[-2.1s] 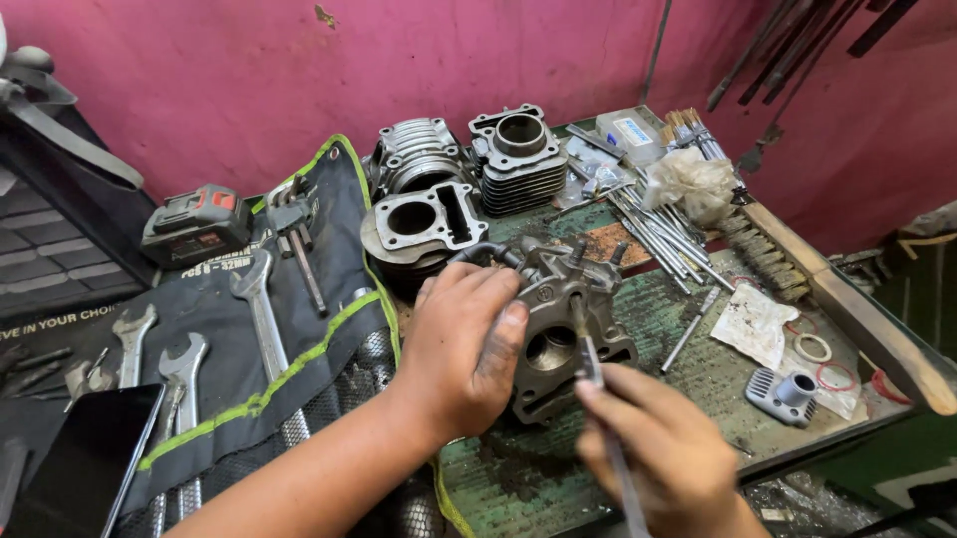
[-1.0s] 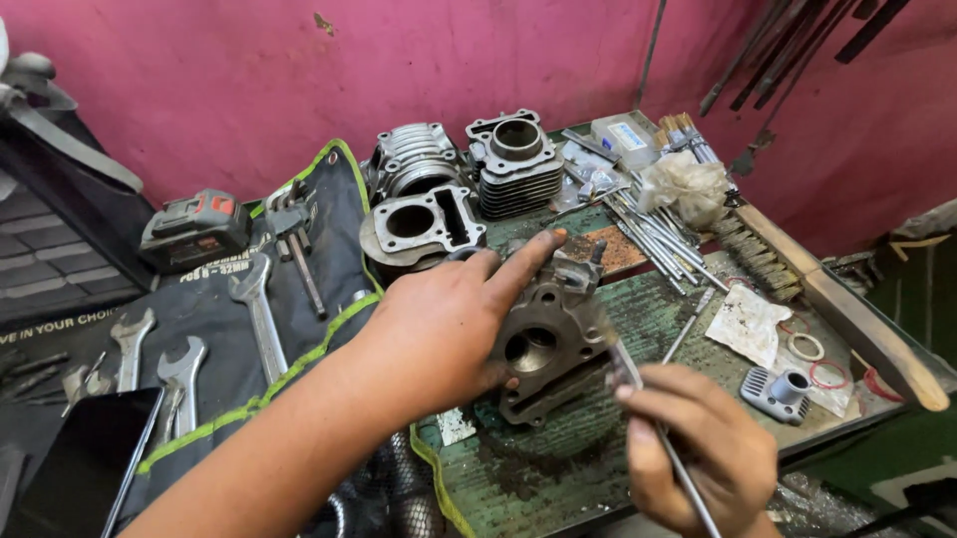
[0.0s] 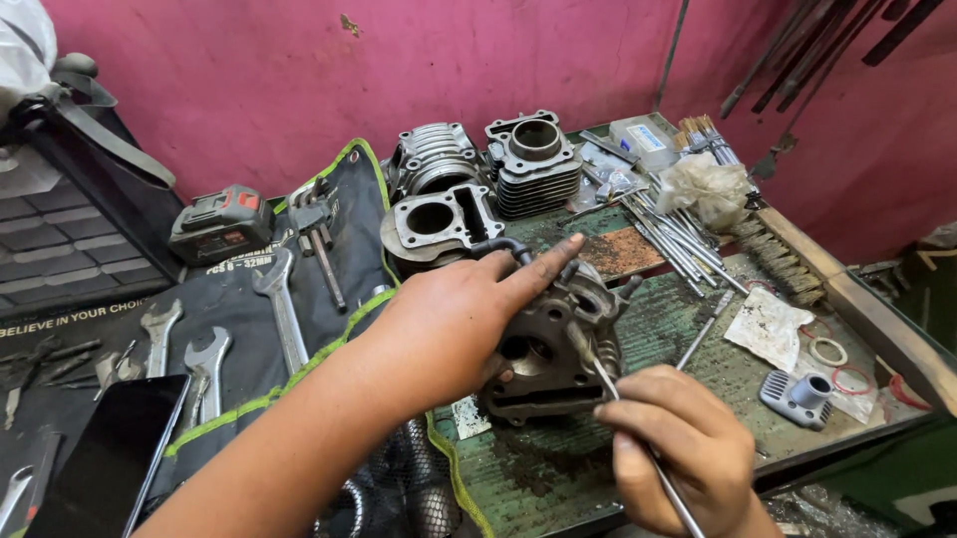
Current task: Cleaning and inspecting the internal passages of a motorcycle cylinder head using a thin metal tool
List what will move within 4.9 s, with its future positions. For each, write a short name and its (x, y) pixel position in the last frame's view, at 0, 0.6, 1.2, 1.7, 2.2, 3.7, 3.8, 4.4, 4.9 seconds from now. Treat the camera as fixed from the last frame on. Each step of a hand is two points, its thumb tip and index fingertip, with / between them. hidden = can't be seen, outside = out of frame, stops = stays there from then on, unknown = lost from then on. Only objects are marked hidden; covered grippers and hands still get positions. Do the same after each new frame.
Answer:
grey motorcycle cylinder head: (550, 338) (544, 335) (560, 333) (555, 324) (556, 319) (553, 315) (554, 313) (554, 318) (554, 320)
thin silver-handled brush: (636, 433) (632, 419) (645, 436) (615, 429) (602, 420) (577, 424) (578, 431) (580, 428) (597, 420)
left hand: (503, 355)/(578, 237) (506, 355)/(576, 238) (515, 361)/(592, 231) (513, 340)/(582, 226) (501, 340)/(583, 225) (535, 288)/(593, 231) (534, 286)/(591, 230) (526, 283)/(594, 237) (524, 289)/(600, 241)
right hand: (622, 431)/(602, 412) (616, 419)/(601, 389) (625, 412)/(606, 400) (601, 424)/(587, 408) (582, 414)/(568, 402) (555, 417)/(536, 391) (553, 420)/(537, 397) (562, 419)/(545, 399) (570, 401)/(552, 371)

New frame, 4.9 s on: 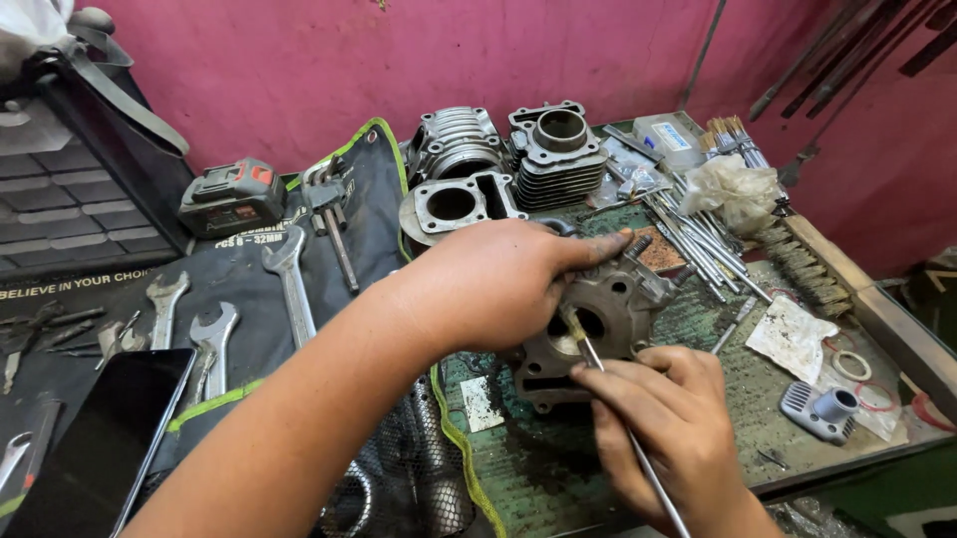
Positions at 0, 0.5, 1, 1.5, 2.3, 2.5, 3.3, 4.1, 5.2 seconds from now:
grey motorcycle cylinder head: (583, 318) (583, 316) (583, 312) (593, 311) (581, 302) (581, 302) (595, 282) (605, 294) (602, 286)
thin silver-handled brush: (625, 424) (616, 440) (615, 437) (621, 422) (723, 383) (750, 384) (709, 378) (732, 398) (763, 364)
left hand: (555, 283)/(636, 239) (557, 276)/(631, 236) (548, 275)/(624, 230) (571, 316)/(676, 252) (575, 296)/(573, 228) (574, 308)/(559, 249) (597, 310)/(549, 238) (623, 362)/(610, 237) (607, 353)/(595, 269)
right hand: (597, 403)/(580, 371) (587, 420)/(570, 387) (582, 407)/(559, 369) (590, 391)/(574, 357) (694, 357)/(706, 335) (731, 359)/(740, 338) (693, 370)/(691, 325) (717, 378)/(717, 344) (716, 331)/(704, 331)

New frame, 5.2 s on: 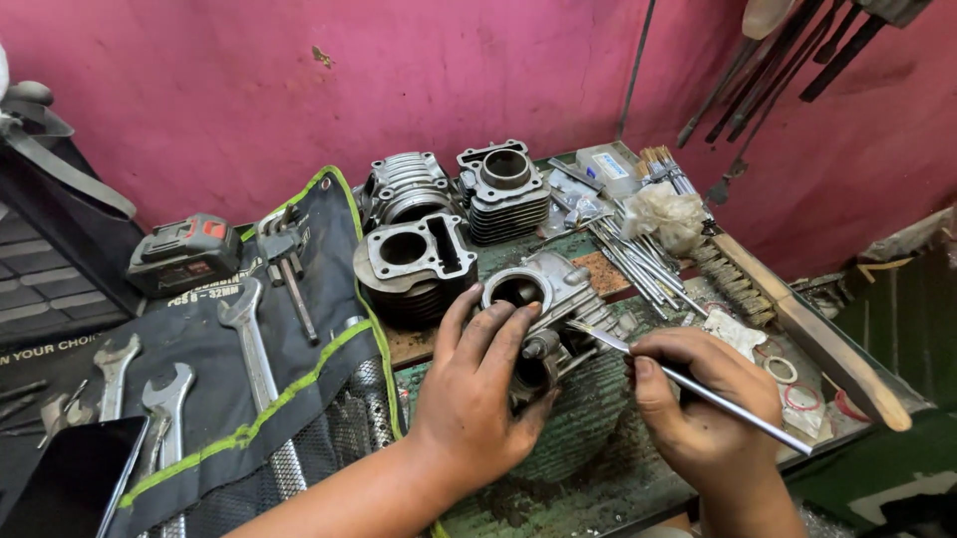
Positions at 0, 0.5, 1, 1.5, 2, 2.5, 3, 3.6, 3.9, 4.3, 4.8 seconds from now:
thin silver-handled brush: (688, 384) (700, 426) (692, 433) (703, 414) (738, 373) (751, 349) (696, 402) (726, 386) (729, 354) (704, 372) (722, 347)
left hand: (555, 384)/(535, 308) (553, 398)/(539, 319) (553, 397)/(537, 319) (554, 396)/(536, 318) (554, 397)/(528, 310) (552, 401)/(527, 311) (550, 398)/(527, 311) (547, 415)/(526, 315) stops
right hand: (646, 357)/(637, 357) (663, 392)/(650, 390) (650, 398)/(639, 393) (669, 375)/(652, 371) (701, 328)/(686, 328) (706, 313)/(689, 306) (644, 364)/(621, 358) (654, 347)/(638, 347) (641, 341)/(634, 344) (626, 343)/(616, 343) (639, 346)/(636, 336)

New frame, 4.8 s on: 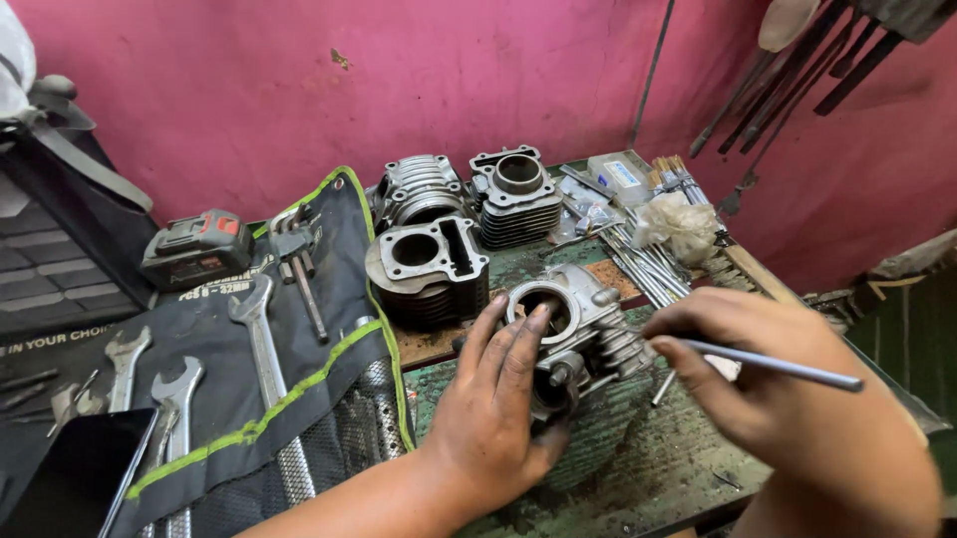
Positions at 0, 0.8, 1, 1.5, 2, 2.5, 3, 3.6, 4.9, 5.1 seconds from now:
thin silver-handled brush: (742, 357) (649, 381) (692, 330) (744, 322) (765, 314) (763, 314) (769, 330) (784, 304) (728, 382) (677, 388)
left hand: (562, 425)/(537, 317) (554, 412)/(538, 319) (574, 445)/(557, 332) (580, 448)/(581, 281) (579, 431)/(567, 274) (580, 437)/(577, 281) (574, 421)/(560, 271) (573, 424)/(565, 274) (574, 416)/(552, 268) (576, 410)/(547, 264)
right hand: (657, 354)/(653, 344) (591, 383)/(570, 365) (628, 346)/(613, 338) (670, 328)/(654, 337) (694, 305)/(679, 313) (693, 311)/(685, 311) (693, 315)/(682, 318) (721, 294)/(703, 297) (662, 361)/(653, 344) (634, 376)/(624, 355)

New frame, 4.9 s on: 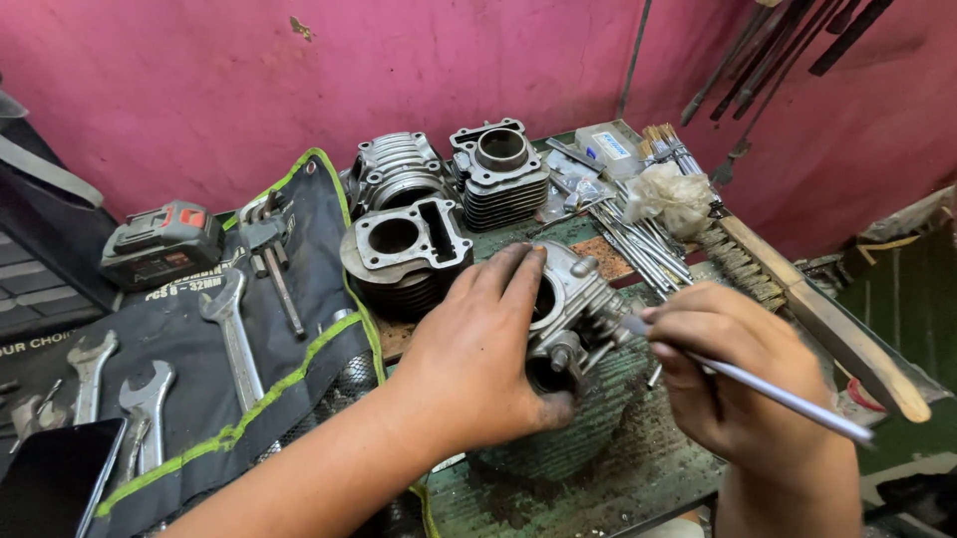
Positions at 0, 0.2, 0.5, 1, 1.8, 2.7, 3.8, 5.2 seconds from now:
grey motorcycle cylinder head: (559, 317) (557, 314) (560, 310) (554, 307) (548, 304) (549, 304) (550, 313) (536, 375)
thin silver-handled brush: (733, 372) (676, 378) (697, 383) (668, 339) (647, 338) (694, 320) (667, 320) (759, 347)
left hand: (566, 408)/(539, 251) (569, 401)/(533, 247) (578, 400)/(533, 248) (592, 379)/(518, 253) (590, 370)/(503, 249) (595, 377)/(505, 249) (606, 391)/(564, 247) (610, 398)/(557, 310)
right hand: (660, 351)/(649, 332) (630, 366)/(619, 344) (645, 364)/(627, 349) (620, 331)/(614, 309) (599, 334)/(594, 309) (626, 314)/(618, 293) (625, 327)/(610, 313) (689, 340)/(670, 328)

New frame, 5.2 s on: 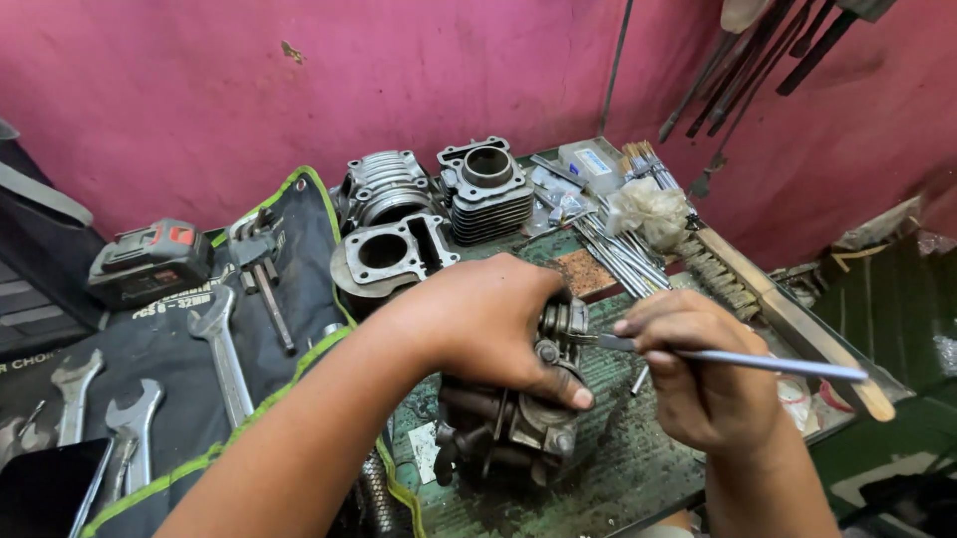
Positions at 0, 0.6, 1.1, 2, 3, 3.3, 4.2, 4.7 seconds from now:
thin silver-handled brush: (721, 357) (649, 327) (613, 282) (691, 262) (634, 352) (599, 381) (624, 308) (597, 320)
left hand: (587, 409)/(537, 325) (584, 425)/(543, 334) (579, 401)/(534, 333) (549, 457)/(543, 327) (550, 461)/(538, 326) (550, 457)/(539, 331) (562, 392)/(449, 291) (504, 406)/(514, 333)
right hand: (657, 352)/(641, 341) (605, 340)/(595, 342) (585, 304)/(572, 293) (652, 285)/(638, 287) (591, 349)/(569, 336) (577, 371)/(554, 342) (583, 307)/(577, 296) (574, 324)/(549, 297)

